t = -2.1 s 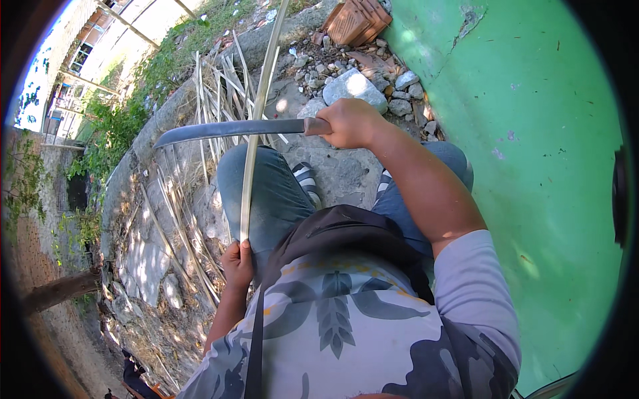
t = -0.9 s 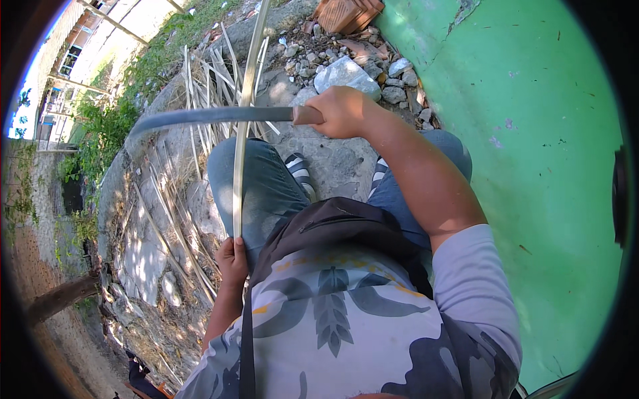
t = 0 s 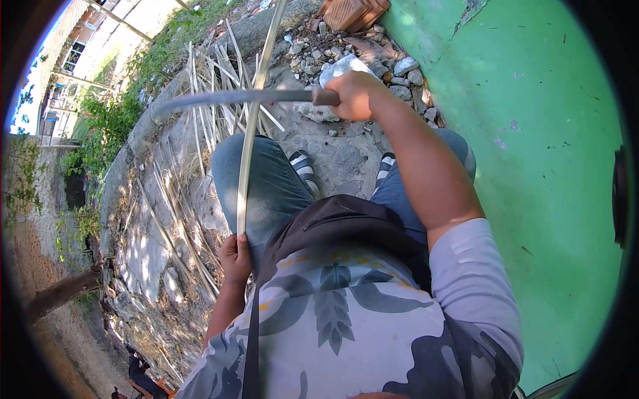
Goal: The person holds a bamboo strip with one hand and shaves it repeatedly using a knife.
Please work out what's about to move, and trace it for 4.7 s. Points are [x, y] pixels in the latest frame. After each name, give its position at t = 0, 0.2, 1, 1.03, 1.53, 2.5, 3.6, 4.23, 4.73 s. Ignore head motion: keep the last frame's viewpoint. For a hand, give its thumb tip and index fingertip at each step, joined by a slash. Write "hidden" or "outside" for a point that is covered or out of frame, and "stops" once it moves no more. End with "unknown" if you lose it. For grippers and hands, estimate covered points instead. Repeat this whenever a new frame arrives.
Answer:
long knife with wooden handle: [252, 96] [298, 25] [263, 49] [256, 56] [257, 70] [254, 76] [241, 112] [242, 92] [250, 80]
right hand: [333, 108]/[333, 100] [346, 85]/[349, 78] [330, 95]/[334, 87] [327, 101]/[330, 93] [338, 103]/[336, 97] [330, 107]/[332, 99] [320, 122]/[326, 114] [325, 113]/[327, 108] [329, 108]/[331, 103]

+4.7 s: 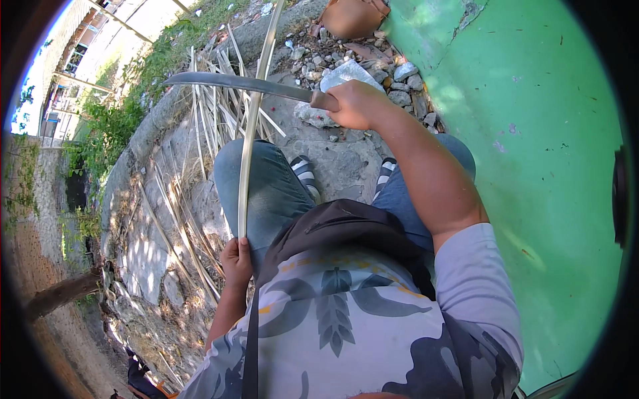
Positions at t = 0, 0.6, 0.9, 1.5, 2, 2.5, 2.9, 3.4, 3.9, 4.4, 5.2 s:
long knife with wooden handle: [253, 85] [256, 87] [242, 151] [239, 139] [251, 83] [258, 85] [242, 128] [247, 104] [243, 112] stops
right hand: [330, 113]/[333, 108] [334, 114]/[332, 110] [322, 132]/[319, 126] [321, 134]/[320, 128] [326, 120]/[328, 113] [335, 114]/[335, 108] [326, 131]/[326, 123] [327, 124]/[330, 117] [324, 127]/[327, 121] stops

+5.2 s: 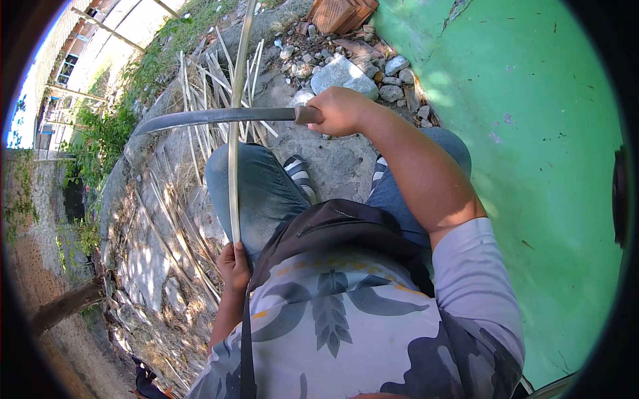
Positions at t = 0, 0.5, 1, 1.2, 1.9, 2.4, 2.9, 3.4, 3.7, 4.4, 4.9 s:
long knife with wooden handle: [232, 115] [232, 114] [234, 114] [232, 113] [233, 113] [251, 79] [258, 63] [241, 110] [245, 111] [239, 156] [245, 123]
long pale bamboo strip: [236, 106] [236, 105] [238, 106] [236, 106] [235, 108] [245, 108] [248, 104] [245, 101] [247, 98] [271, 95] [272, 107]
left hand: [237, 241]/[242, 256] [237, 241]/[242, 257] [237, 241]/[241, 257] [237, 242]/[241, 257] [237, 241]/[241, 256] [239, 241]/[241, 257] [239, 240]/[241, 257] [240, 240]/[244, 253] [240, 239]/[239, 248] [235, 237]/[231, 250] [237, 236]/[231, 246]
right hand: [314, 128]/[317, 119] [313, 128]/[316, 121] [314, 128]/[318, 121] [314, 130]/[316, 123] [315, 123]/[316, 116] [323, 109]/[325, 103] [323, 104]/[324, 98] [316, 120]/[325, 105] [317, 123]/[327, 108] [305, 142]/[312, 124] [319, 129]/[324, 116]

